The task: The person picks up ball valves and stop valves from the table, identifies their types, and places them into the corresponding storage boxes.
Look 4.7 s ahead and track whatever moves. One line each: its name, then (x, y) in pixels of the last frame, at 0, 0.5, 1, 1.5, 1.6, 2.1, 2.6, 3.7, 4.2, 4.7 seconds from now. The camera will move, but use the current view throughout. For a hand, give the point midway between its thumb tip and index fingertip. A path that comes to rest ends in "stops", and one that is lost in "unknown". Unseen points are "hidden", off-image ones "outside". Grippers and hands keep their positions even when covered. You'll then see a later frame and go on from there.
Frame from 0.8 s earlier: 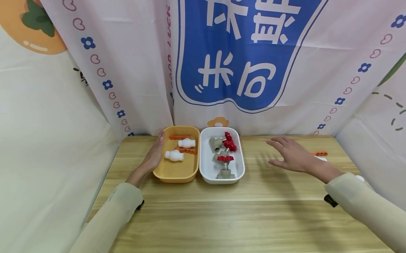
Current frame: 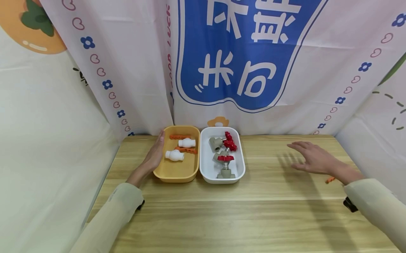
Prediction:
white ball valve with orange handle: (318, 159) (318, 159) (315, 161) (313, 162) (312, 161) (311, 161) (308, 158) (305, 151) (299, 148) (288, 147)
right hand: (283, 155) (295, 158) (301, 160) (300, 161) (299, 161) (299, 161) (297, 160) (294, 153) (287, 150) (277, 148)

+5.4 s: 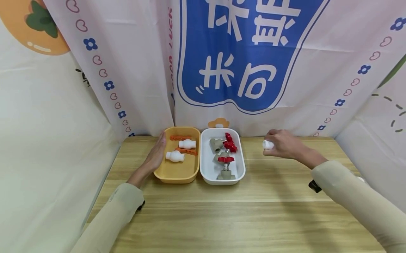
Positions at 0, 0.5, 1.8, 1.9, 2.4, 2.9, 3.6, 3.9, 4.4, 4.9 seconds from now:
white ball valve with orange handle: (269, 145) (253, 144) (201, 144) (197, 146) (183, 150) (179, 148) (177, 146) (177, 146) (187, 150) (187, 150)
right hand: (258, 147) (243, 147) (192, 148) (187, 149) (175, 154) (170, 153) (168, 150) (169, 149) (170, 147) (172, 142)

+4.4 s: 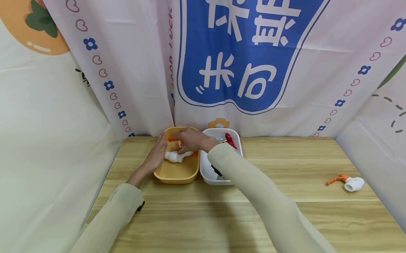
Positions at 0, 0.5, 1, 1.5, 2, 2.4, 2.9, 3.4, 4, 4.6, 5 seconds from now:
right hand: (170, 147) (172, 143) (176, 141) (184, 141) (193, 142) (207, 144) (223, 147) (238, 149) (258, 150) (277, 151) (291, 153)

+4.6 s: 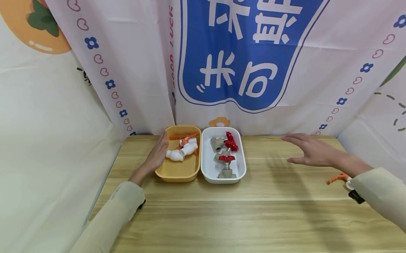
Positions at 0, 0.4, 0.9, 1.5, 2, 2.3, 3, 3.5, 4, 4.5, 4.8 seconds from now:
white ball valve with orange handle: (348, 182) (348, 182) (348, 182) (348, 182) (348, 182) (348, 182) (346, 182) (345, 182) (339, 178) (334, 173) (333, 172)
right hand: (278, 150) (292, 152) (307, 157) (324, 165) (332, 172) (335, 178) (333, 182) (332, 183) (329, 178) (326, 174) (324, 172)

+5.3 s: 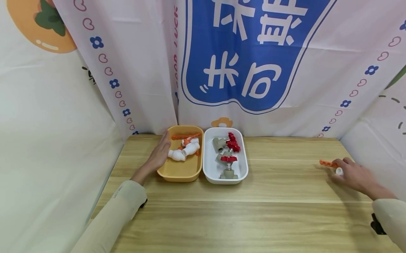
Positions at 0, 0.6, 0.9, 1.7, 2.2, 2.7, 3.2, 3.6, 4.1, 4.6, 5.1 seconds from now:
white ball valve with orange handle: (339, 170) (331, 162) (325, 158) (309, 151) (299, 150) (292, 148) (283, 147) (276, 147) (266, 148) (254, 147) (242, 147)
right hand: (325, 170) (317, 162) (311, 158) (295, 151) (286, 149) (279, 147) (270, 146) (264, 146) (253, 147) (242, 147) (229, 146)

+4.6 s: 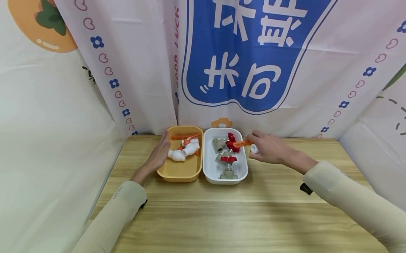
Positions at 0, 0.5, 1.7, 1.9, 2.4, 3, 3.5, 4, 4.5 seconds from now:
white ball valve with orange handle: (254, 148) (242, 147) (213, 152) (207, 153) (195, 155) (186, 159) (183, 162) (181, 163) (184, 171)
right hand: (242, 147) (229, 147) (203, 152) (196, 152) (185, 156) (178, 158) (174, 161) (173, 163) (175, 159)

